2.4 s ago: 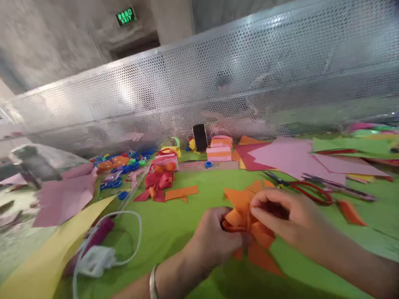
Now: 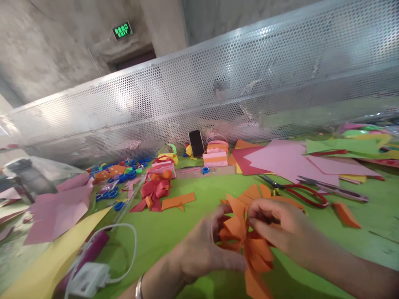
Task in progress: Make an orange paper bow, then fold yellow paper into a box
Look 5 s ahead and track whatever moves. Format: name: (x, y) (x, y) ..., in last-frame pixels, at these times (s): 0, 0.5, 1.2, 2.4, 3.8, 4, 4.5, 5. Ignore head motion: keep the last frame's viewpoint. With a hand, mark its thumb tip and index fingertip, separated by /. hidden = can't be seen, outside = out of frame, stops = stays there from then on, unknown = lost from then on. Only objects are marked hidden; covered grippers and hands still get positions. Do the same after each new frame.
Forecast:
orange paper bow: (246, 238) (245, 241) (245, 237) (244, 243) (246, 240) (245, 239) (233, 232) (234, 227)
left hand: (263, 281)/(251, 213) (250, 252)/(244, 222) (254, 247)/(244, 230) (245, 241)/(244, 239) (249, 248)/(240, 216) (248, 248)/(248, 224) (239, 233)/(234, 229) (236, 222)/(228, 215)
right hand: (250, 223)/(254, 228) (248, 227)/(252, 234) (244, 223)/(247, 227) (236, 232)/(241, 233) (244, 236)/(246, 243) (241, 237)/(253, 251) (255, 242)/(244, 250) (258, 223)/(261, 232)

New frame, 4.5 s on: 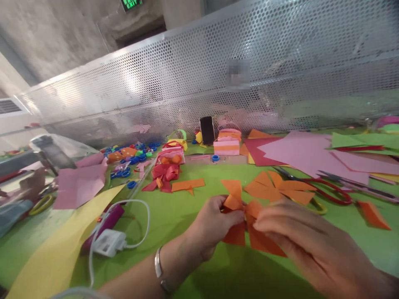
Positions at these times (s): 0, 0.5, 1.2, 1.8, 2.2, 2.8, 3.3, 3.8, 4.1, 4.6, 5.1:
orange paper bow: (245, 216) (245, 212) (244, 214) (248, 216) (249, 218) (251, 218) (252, 217) (250, 215) (249, 213) (246, 210) (230, 190)
left hand: (250, 217)/(245, 213) (248, 207)/(239, 201) (249, 214)/(237, 200) (250, 219)/(243, 203) (253, 221)/(245, 207) (250, 219)/(250, 203) (247, 219)/(249, 199) (246, 217)/(250, 202) (246, 213)/(246, 200) (251, 215)/(248, 211) (238, 198)/(229, 195)
right hand: (269, 227)/(258, 233) (272, 211)/(273, 219) (267, 219)/(260, 231) (260, 224)/(255, 230) (260, 228)/(254, 231) (264, 224)/(260, 232) (266, 222)/(259, 228) (269, 224)/(260, 228) (264, 220)/(259, 224) (259, 209)/(258, 217) (279, 193)/(276, 202)

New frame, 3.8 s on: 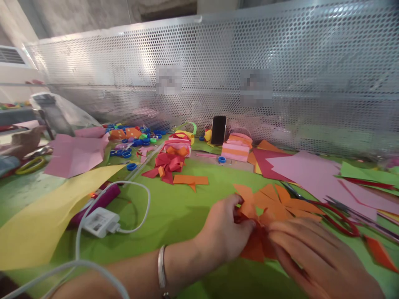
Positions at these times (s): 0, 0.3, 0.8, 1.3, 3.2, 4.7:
orange paper bow: (258, 224) (257, 222) (254, 218) (239, 194) (270, 204) (245, 205)
pink-handled scissors: (363, 218) (363, 218) (363, 218) (363, 218) (335, 229) (292, 230)
left hand: (251, 226)/(259, 211) (252, 221)/(254, 208) (258, 224)/(255, 219) (247, 204)/(237, 199) (249, 204)/(242, 194) (253, 199)/(243, 201)
right hand: (281, 239)/(269, 241) (277, 234)/(269, 236) (268, 220)/(265, 229) (298, 209)/(291, 217) (293, 219)/(288, 223) (293, 232)/(276, 232)

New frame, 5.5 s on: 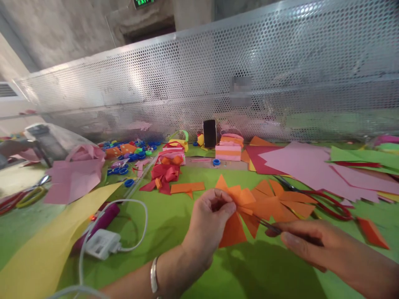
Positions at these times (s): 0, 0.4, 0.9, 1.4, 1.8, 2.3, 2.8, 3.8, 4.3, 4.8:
orange paper bow: (238, 208) (241, 213) (246, 216) (247, 215) (248, 217) (250, 219) (250, 219) (251, 220) stops
pink-handled scissors: (277, 230) (278, 233) (279, 236) (274, 235) (273, 236) (275, 238) stops
left hand: (237, 207)/(232, 204) (244, 216)/(241, 205) (240, 216)/(249, 212) (242, 217)/(247, 211) (242, 221)/(249, 213) (244, 220)/(251, 214) (246, 222)/(253, 216) (244, 224)/(253, 215) (244, 223)/(254, 215) (246, 225)/(256, 218)

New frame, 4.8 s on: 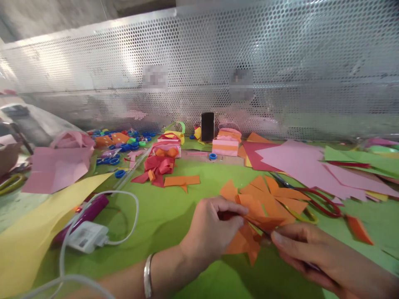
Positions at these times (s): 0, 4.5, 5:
left hand: (240, 220)/(250, 214) (240, 214)/(243, 207) (240, 215)/(244, 208)
right hand: (267, 232)/(293, 263) (265, 236)/(264, 248) unknown

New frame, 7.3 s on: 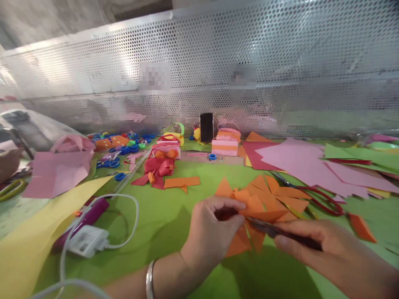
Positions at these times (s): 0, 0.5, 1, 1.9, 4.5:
orange paper bow: (246, 216) (245, 216) (245, 217) (241, 208) (267, 257)
pink-handled scissors: hidden hidden (274, 232) (356, 191) (356, 191)
left hand: (243, 220)/(247, 210) (245, 220)/(245, 209) (246, 221)/(245, 209) (239, 212)/(236, 201) unknown

